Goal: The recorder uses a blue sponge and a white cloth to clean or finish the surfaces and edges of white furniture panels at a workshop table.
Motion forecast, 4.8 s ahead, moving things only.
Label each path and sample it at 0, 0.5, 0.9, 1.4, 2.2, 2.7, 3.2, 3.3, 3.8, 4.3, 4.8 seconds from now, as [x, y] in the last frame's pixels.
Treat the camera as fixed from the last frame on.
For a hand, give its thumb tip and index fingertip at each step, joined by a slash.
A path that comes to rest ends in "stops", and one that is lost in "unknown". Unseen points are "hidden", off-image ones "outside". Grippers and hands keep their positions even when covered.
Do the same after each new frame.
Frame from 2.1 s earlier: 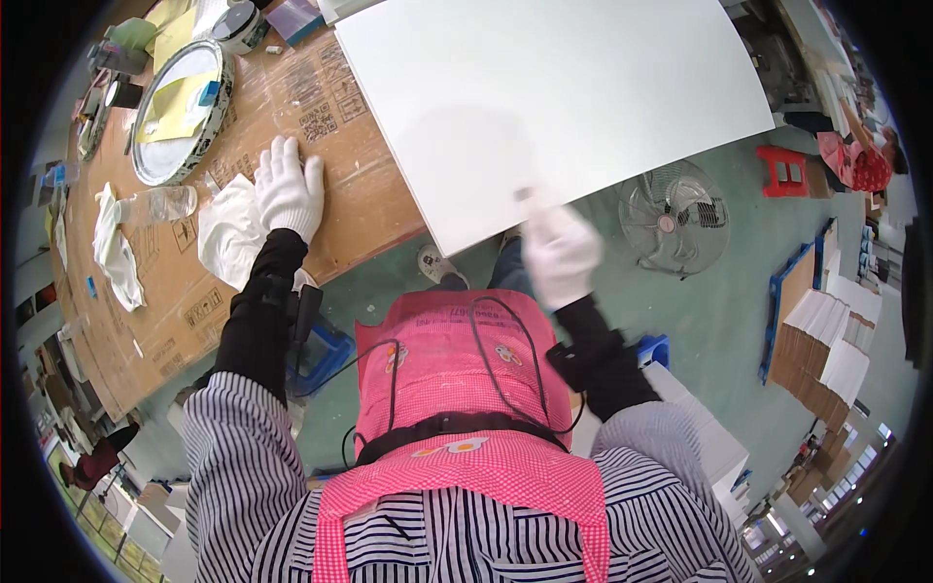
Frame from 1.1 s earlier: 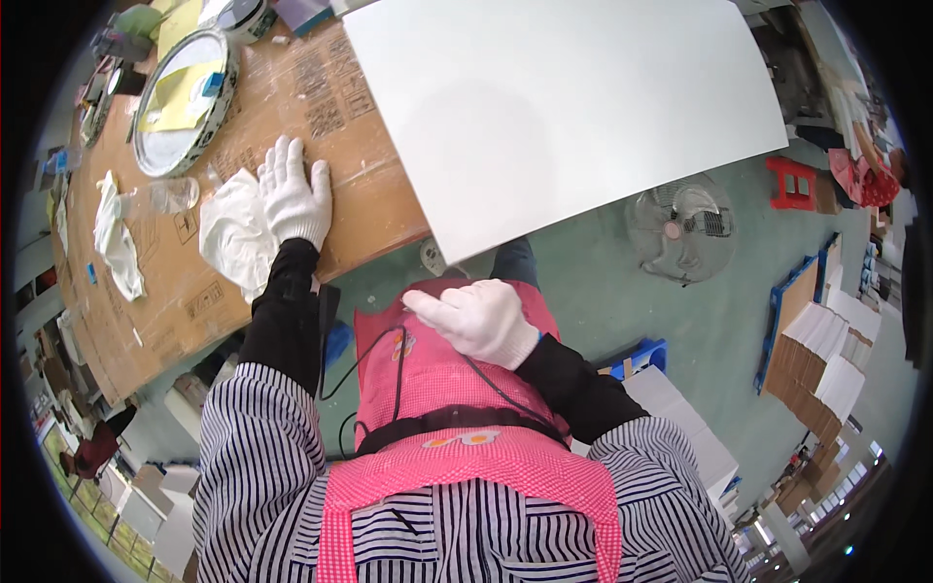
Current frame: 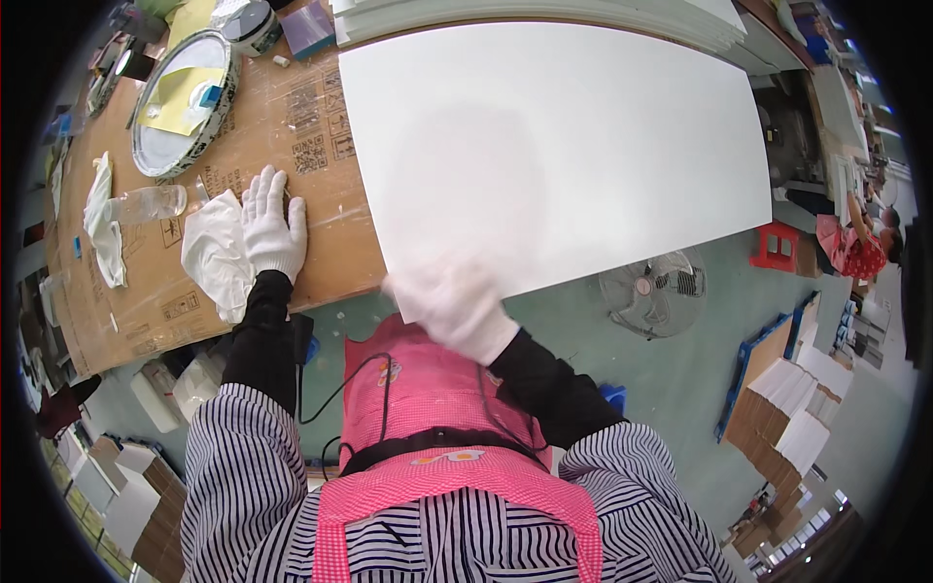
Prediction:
scraper blade with black taped handle: [391, 286] [386, 262] hidden hidden [282, 160] stops
small blue sponge block: [210, 96] [210, 96] [210, 96] [210, 96] [210, 96] [199, 88] [210, 82] [214, 63] [208, 136] [514, 320] [470, 337]
left hand: [294, 202]/[279, 174] [297, 201]/[280, 175] [298, 204]/[282, 177] [301, 203]/[283, 177] [312, 203]/[288, 177] [317, 199]/[294, 173] [316, 200]/[293, 174] [320, 196]/[296, 169] [318, 201]/[294, 172] [299, 195]/[282, 167] [293, 192]/[276, 166]
right hand: [436, 278]/[425, 267] [427, 244]/[412, 229] [419, 277]/[401, 264] [404, 317]/[386, 311] [224, 104]/[237, 56] [205, 89]/[221, 70] [211, 85]/[237, 67] [221, 64]/[235, 65] [258, 88]/[229, 130] [500, 338]/[514, 297] [450, 330]/[482, 320]

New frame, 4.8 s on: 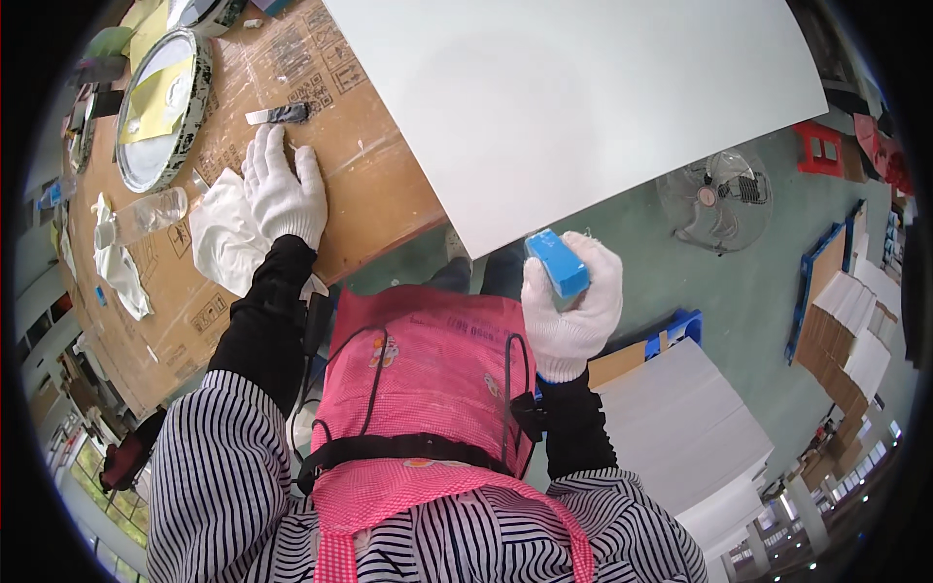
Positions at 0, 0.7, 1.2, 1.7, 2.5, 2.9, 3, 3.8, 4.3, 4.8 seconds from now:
small blue sponge block: [558, 264] [532, 268] [480, 295] [499, 293] [600, 242] [693, 198] [650, 219] [768, 151] [778, 141] [802, 128]
left hand: [302, 150]/[275, 128] [301, 150]/[276, 128] [301, 151]/[275, 129] [300, 150]/[274, 128] [299, 152]/[274, 129] [294, 154]/[268, 130] [291, 157]/[266, 132] [280, 163]/[258, 138] [275, 168]/[250, 140] [309, 175]/[272, 160]
right hand: [528, 261]/[569, 240] [494, 273]/[539, 248] [463, 292]/[496, 270] [467, 296]/[504, 262] [556, 243]/[602, 223] [658, 193]/[690, 190] [618, 212]/[656, 199] [744, 142]/[762, 142] [760, 137]/[777, 133] [786, 126]/[797, 123]

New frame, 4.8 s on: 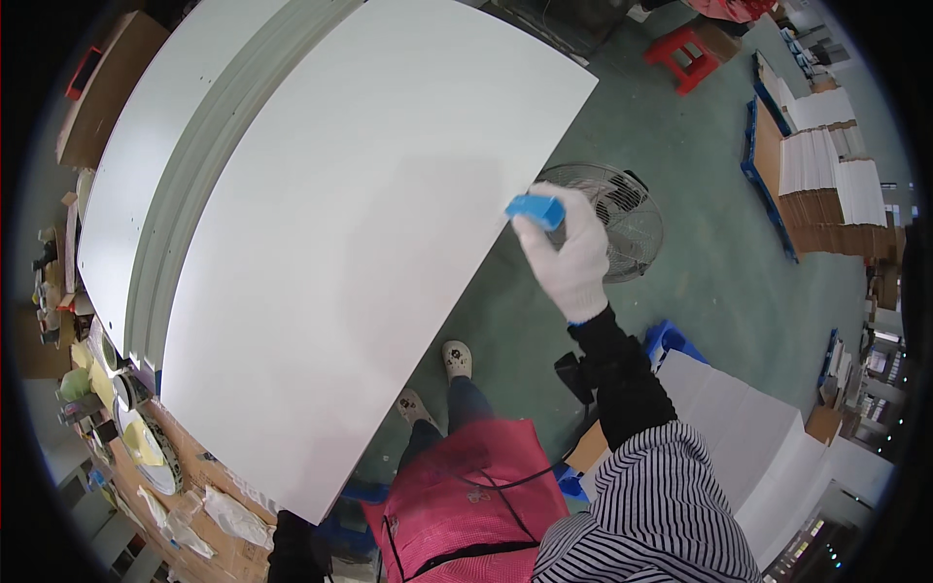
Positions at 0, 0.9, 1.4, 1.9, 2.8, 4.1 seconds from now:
small blue sponge block: [535, 210] [555, 200] [630, 108] [561, 123] [330, 549] [476, 273]
left hand: [249, 467]/[226, 464] [258, 465]/[233, 464] [264, 461]/[238, 461] [266, 467]/[239, 466] [269, 457]/[245, 439] [262, 468]/[240, 455]
right hand: [526, 212]/[543, 188] [536, 209]/[553, 187] [619, 113]/[639, 100] [562, 135]/[561, 109] [339, 550]/[319, 534] [466, 293]/[479, 247]

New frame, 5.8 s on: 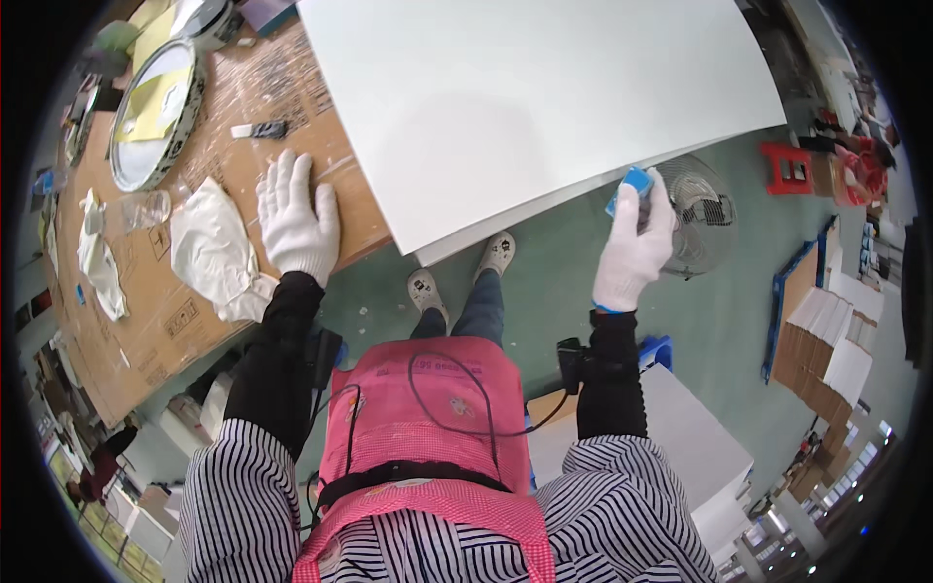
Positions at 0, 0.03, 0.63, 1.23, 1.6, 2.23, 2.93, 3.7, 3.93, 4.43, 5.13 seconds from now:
small blue sponge block: [631, 188] [628, 184] [509, 221] [510, 241] [465, 254] [470, 256] [442, 270] [477, 256] [411, 288] [406, 298] [446, 295]
right hand: [629, 186]/[645, 172] [616, 187]/[635, 171] [478, 239]/[502, 201] [492, 255]/[522, 220] [444, 264]/[468, 237] [449, 266]/[480, 244] [430, 277]/[454, 253] [448, 266]/[487, 243] [404, 301]/[421, 278] [397, 318]/[398, 295] [434, 309]/[448, 291]

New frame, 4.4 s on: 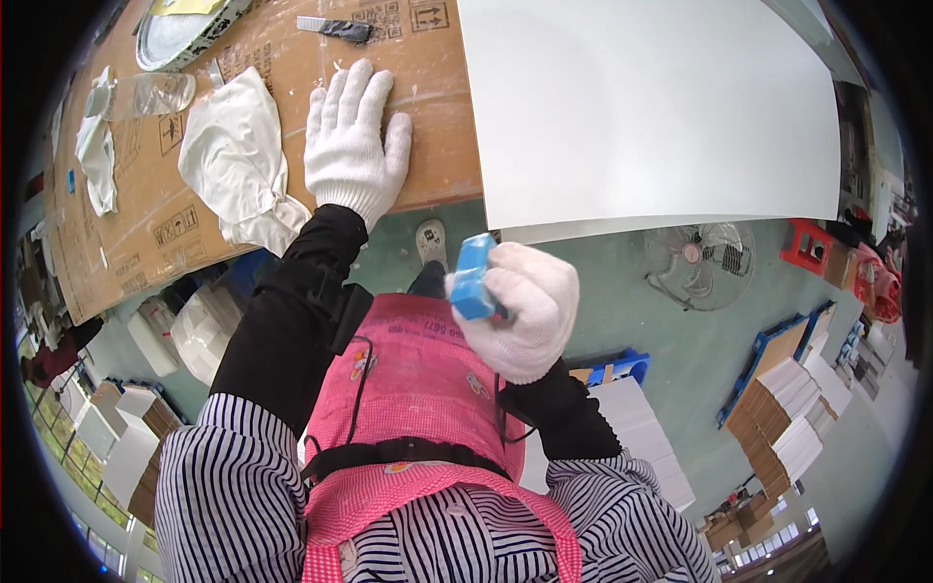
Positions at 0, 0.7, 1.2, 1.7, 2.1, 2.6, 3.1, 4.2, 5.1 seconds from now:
small blue sponge block: [472, 277] [517, 285] [483, 264] [510, 266] [457, 267] [618, 245] [588, 246] [818, 90] hidden
large white furniture panel: [659, 92] [659, 92] [659, 92] [659, 92] [659, 92] [659, 92] [659, 92] [691, 86] [665, 31]
right hand: [451, 293]/[470, 274] [495, 294]/[523, 283] [475, 261]/[497, 269] [494, 260]/[521, 278] [455, 278]/[478, 264] [586, 236]/[636, 236] [594, 248]/[582, 212] [829, 90]/[819, 84] unknown

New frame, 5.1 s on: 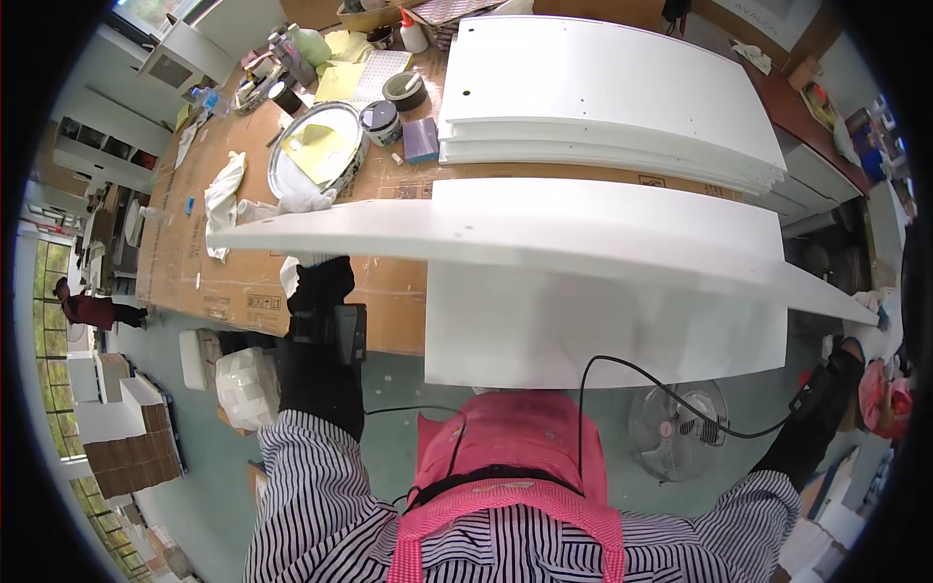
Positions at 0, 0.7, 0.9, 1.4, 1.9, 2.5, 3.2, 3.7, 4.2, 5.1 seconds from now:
scraper blade with black taped handle: [366, 231] [366, 231] [366, 231] [366, 231] [366, 231] [366, 231] [366, 231] [366, 231] [366, 231] [391, 228]
small blue sponge block: [882, 319] [793, 386] [700, 309] [537, 318] [587, 308] [613, 306] [610, 307] [724, 338] [517, 282] [276, 261]
large white furniture panel: [554, 248] [563, 307] [549, 305] [541, 307] [549, 308] stops
crumpled white cloth: [293, 267] [293, 267] [293, 267] [293, 267] [338, 276] [381, 276] [456, 231] [528, 240] [443, 320] [305, 322]
left hand: [291, 214]/[309, 213] [365, 326]/[380, 339] [374, 321]/[365, 308] [401, 284]/[390, 240] [334, 278]/[324, 259] [394, 280]/[383, 272] [471, 242]/[462, 224] [525, 241]/[530, 213] [447, 340]/[456, 322] [300, 283]/[318, 292]
right hand: [889, 309]/[880, 307] [808, 387]/[802, 379] [727, 303]/[714, 307] [564, 306]/[533, 315] [616, 302]/[586, 302] [638, 304]/[612, 305] [629, 304]/[600, 303] [730, 342]/[713, 335] [520, 289]/[513, 278] [403, 227]/[416, 221]

